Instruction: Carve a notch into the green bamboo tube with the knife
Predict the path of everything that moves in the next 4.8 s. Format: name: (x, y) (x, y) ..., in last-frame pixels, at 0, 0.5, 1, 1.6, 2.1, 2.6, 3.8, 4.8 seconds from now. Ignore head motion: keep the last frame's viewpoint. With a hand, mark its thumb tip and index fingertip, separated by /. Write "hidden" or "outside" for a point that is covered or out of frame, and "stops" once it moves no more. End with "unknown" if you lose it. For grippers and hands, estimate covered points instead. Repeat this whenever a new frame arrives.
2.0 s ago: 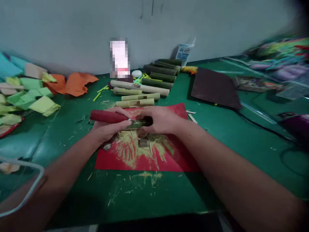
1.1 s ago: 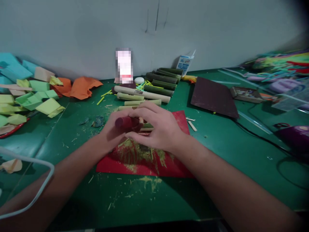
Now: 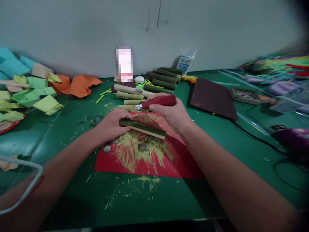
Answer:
red-handled carving knife: (157, 102) (151, 111) (152, 112) (153, 113) (151, 118) (153, 118) (154, 120) (155, 115)
right hand: (148, 106)/(151, 99) (141, 115)/(141, 107) (142, 118)/(142, 110) (143, 120)/(143, 114) (136, 122)/(138, 119) (137, 119)/(138, 118) (138, 118)/(141, 121) (138, 115)/(143, 118)

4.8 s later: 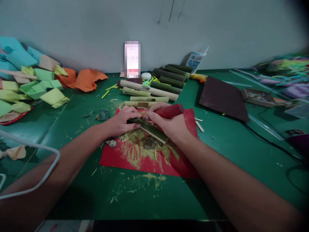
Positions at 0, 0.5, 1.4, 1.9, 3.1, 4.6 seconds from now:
red-handled carving knife: (165, 113) (166, 118) (166, 114) (184, 98) (167, 118) (169, 119)
left hand: (140, 126)/(144, 120) (143, 127)/(146, 121) (144, 131)/(145, 124) stops
right hand: (147, 112)/(151, 115) (146, 116)/(150, 119) (143, 117)/(149, 118) (165, 94)/(168, 100) (145, 117)/(149, 119) (149, 117)/(151, 118)

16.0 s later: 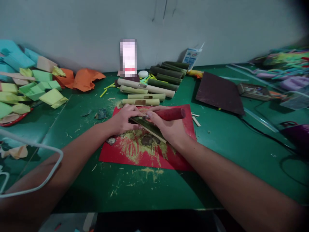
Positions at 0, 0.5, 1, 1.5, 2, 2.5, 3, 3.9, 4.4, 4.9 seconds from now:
red-handled carving knife: (166, 114) (185, 108) (179, 109) (178, 109) (174, 117) (139, 118) (117, 101) (128, 113) (130, 113) (136, 108)
green bamboo tube: (148, 127) (150, 120) (147, 124) (146, 124) (143, 125) (147, 128) (140, 125) (146, 122) (148, 121) (150, 120)
left hand: (143, 128)/(145, 119) (141, 124)/(141, 118) (148, 131)/(148, 117) (148, 131)/(148, 120) (147, 127)/(150, 113) (147, 123)/(147, 109) (118, 97)/(120, 93) (140, 113)/(137, 110) (143, 114)/(141, 113) (149, 110)/(146, 113)
right hand: (145, 111)/(148, 114) (158, 101)/(162, 105) (158, 102)/(159, 110) (153, 108)/(157, 113) (153, 110)/(156, 113) (147, 117)/(146, 109) (147, 129)/(147, 124) (147, 128)/(151, 125) (148, 127)/(152, 125) (148, 125)/(151, 123)

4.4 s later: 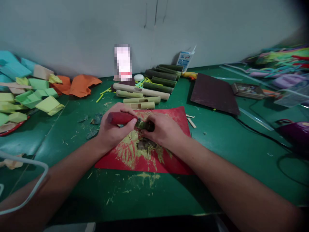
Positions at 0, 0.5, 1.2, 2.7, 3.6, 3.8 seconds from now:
red-handled carving knife: (123, 119) (130, 112) (130, 108) (128, 106) (128, 108) (127, 105)
left hand: (136, 118)/(134, 117) (144, 113)/(141, 117) (143, 112)/(140, 117) (143, 112)/(140, 117) (143, 114)/(139, 119) (141, 115)/(137, 121)
right hand: (144, 130)/(148, 128) (144, 129)/(147, 127) (140, 130)/(146, 123) (141, 130)/(144, 123) (142, 129)/(144, 126) (142, 129)/(144, 126)

